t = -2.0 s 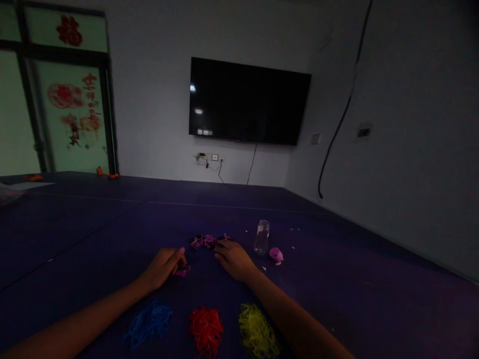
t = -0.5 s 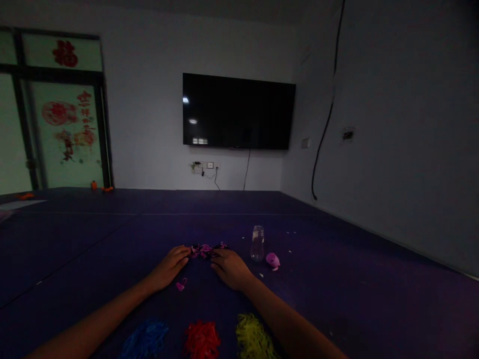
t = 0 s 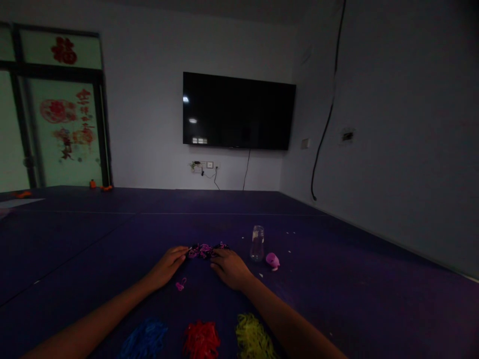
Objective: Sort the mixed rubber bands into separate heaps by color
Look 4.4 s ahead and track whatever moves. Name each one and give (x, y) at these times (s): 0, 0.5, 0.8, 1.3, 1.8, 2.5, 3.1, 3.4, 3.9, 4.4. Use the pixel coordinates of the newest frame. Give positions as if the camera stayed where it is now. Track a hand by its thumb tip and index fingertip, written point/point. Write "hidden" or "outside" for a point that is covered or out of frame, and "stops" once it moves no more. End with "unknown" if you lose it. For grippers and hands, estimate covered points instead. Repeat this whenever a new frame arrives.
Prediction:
left hand: (185, 255)/(191, 252) (187, 260)/(195, 252) (189, 265)/(197, 257) (188, 262)/(195, 252) (187, 261)/(193, 249) (187, 262)/(194, 252) (188, 261)/(194, 254) (194, 275)/(194, 264) (194, 275)/(192, 276) (192, 266)/(192, 272)
right hand: (212, 266)/(209, 265) (212, 267)/(209, 260) (213, 266)/(211, 256) (213, 265)/(212, 249) (213, 266)/(211, 247) (213, 266)/(210, 257) (215, 264)/(209, 256) (205, 276)/(195, 268) (203, 279)/(192, 274) (205, 278)/(192, 272)

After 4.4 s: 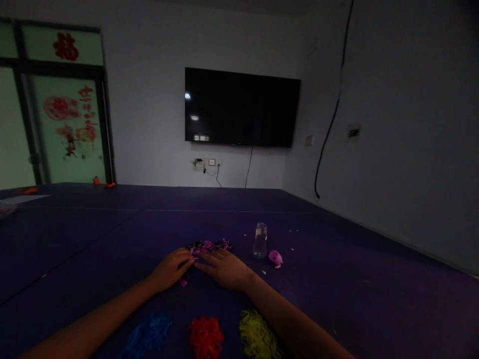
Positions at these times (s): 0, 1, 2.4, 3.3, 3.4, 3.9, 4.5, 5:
pink rubber band: (195, 259) (186, 277) hidden hidden hidden hidden hidden hidden
left hand: (195, 262)/(195, 268) (189, 269)/(186, 278) (193, 260)/(199, 256) (194, 263)/(199, 255) (194, 263)/(199, 256) (194, 264)/(200, 255) (195, 268)/(206, 258) (195, 270)/(206, 258)
right hand: (208, 274)/(195, 268) (217, 258)/(215, 248) (216, 259)/(213, 252) (216, 259)/(212, 254) (216, 259)/(212, 254) (216, 259)/(212, 254) (210, 270)/(203, 260) (209, 271)/(203, 260)

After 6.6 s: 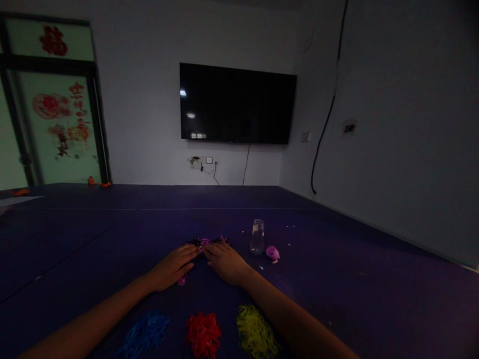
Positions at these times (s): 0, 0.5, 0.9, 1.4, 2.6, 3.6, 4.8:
pink rubber band: hidden hidden (200, 251) (199, 261) (196, 262) (193, 262) (190, 270)
left hand: (192, 266)/(202, 253) (192, 265)/(203, 253) (190, 265)/(203, 255) (190, 261)/(200, 249) (194, 267)/(204, 266) (194, 265)/(194, 273) (188, 251)/(195, 261)
right hand: (208, 265)/(201, 254) (208, 266)/(200, 252) (207, 267)/(199, 253) (209, 264)/(200, 251) (204, 273)/(199, 269) (203, 274)/(195, 266) (211, 269)/(196, 265)

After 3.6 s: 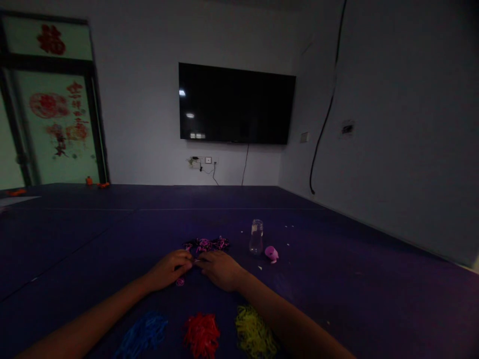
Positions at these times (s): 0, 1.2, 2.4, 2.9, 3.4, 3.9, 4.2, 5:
pink rubber band: (192, 262) (188, 270) (186, 274) hidden hidden hidden hidden hidden
left hand: (193, 266)/(193, 274) (187, 252)/(194, 261) (182, 246)/(188, 252) (186, 252)/(185, 259) (178, 243)/(184, 244) (183, 247)/(187, 253) (187, 255)/(191, 255) (185, 254)/(191, 247)
right hand: (202, 275)/(194, 267) (210, 270)/(194, 265) (207, 275)/(191, 269) (206, 270)/(194, 262) (207, 270)/(195, 261) (207, 270)/(196, 260) (208, 265)/(202, 254) (209, 265)/(202, 255)

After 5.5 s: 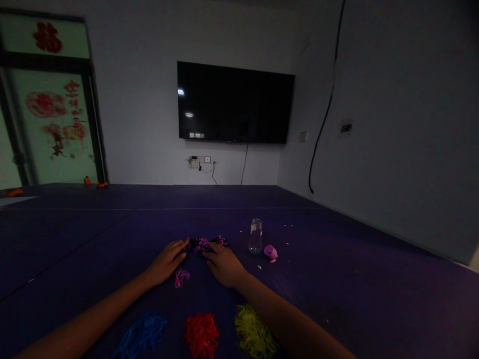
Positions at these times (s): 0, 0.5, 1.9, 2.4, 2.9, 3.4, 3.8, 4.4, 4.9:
pink rubber band: hidden hidden hidden (184, 247) (181, 258) (172, 276) (172, 276) hidden hidden
left hand: (185, 254)/(190, 243) (185, 255)/(190, 252) (185, 255)/(189, 256) (184, 255)/(190, 252) (183, 249)/(183, 263) (177, 241)/(181, 252) (178, 244)/(182, 255) (179, 242)/(176, 268) (174, 238)/(178, 257)

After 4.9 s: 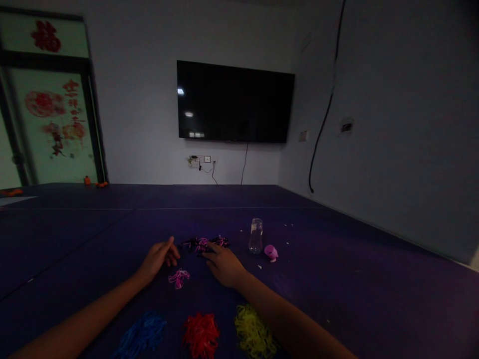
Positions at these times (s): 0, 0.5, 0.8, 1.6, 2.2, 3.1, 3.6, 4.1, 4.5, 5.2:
left hand: (175, 237)/(178, 257) (183, 247)/(189, 245) (189, 252)/(195, 247) (181, 241)/(189, 243) (184, 245)/(189, 246) (185, 244)/(191, 248) (180, 240)/(183, 245) (186, 247)/(187, 258) (188, 249)/(189, 258) (184, 250)/(189, 249)

